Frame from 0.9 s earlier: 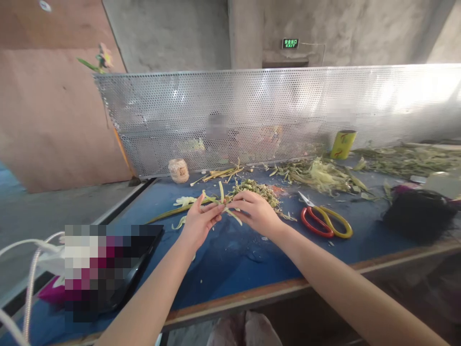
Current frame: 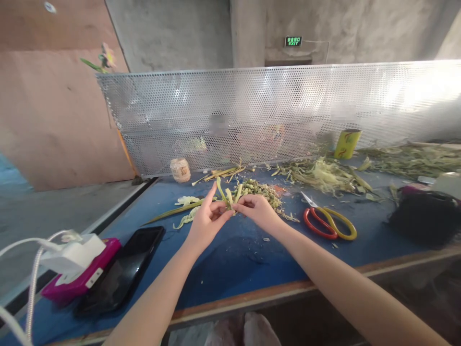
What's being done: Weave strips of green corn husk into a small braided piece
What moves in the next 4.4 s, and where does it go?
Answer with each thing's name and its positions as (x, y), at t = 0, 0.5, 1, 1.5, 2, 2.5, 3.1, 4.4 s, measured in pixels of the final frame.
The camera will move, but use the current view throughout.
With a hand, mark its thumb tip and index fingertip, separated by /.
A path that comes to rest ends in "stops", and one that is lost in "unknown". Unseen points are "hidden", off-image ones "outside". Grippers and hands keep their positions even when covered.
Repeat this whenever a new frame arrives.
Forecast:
small green corn husk braid: (230, 204) (229, 206) (224, 203) (226, 202) (229, 202) (233, 207) (234, 213) (231, 216)
left hand: (232, 210)/(217, 183) (234, 215)/(209, 184) (235, 215)/(212, 186) (234, 215)/(219, 185) (231, 208)/(221, 187) (233, 209)/(223, 187) (238, 217)/(233, 196) (231, 214)/(226, 196)
right hand: (231, 206)/(238, 212) (233, 205)/(239, 208) (231, 218)/(226, 219) (233, 212)/(221, 213) (234, 212)/(231, 192) (236, 205)/(235, 210) (241, 212)/(224, 214) (234, 213)/(233, 214)

